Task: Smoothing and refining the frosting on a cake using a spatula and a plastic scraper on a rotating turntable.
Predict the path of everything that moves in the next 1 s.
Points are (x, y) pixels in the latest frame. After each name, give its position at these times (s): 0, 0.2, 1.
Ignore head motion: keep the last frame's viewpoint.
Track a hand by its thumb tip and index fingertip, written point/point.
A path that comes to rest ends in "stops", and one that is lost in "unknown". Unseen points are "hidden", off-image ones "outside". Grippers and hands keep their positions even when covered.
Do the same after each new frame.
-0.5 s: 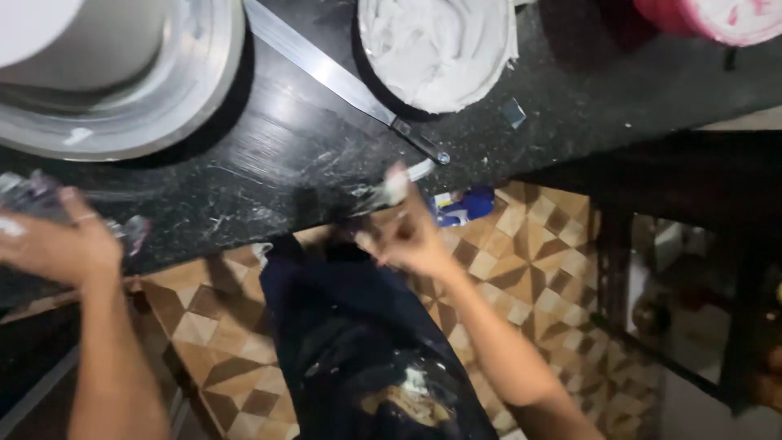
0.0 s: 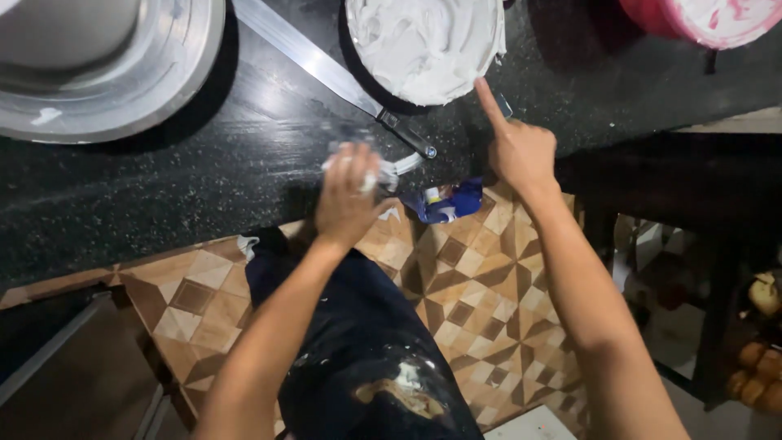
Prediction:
crumpled gray-white wiping cloth: (364, 169) (412, 184) outside
left hand: (396, 201)/(371, 155) (418, 209)/(423, 183) outside
right hand: (501, 142)/(485, 80) (501, 185)/(513, 122) (307, 306)/(305, 292)

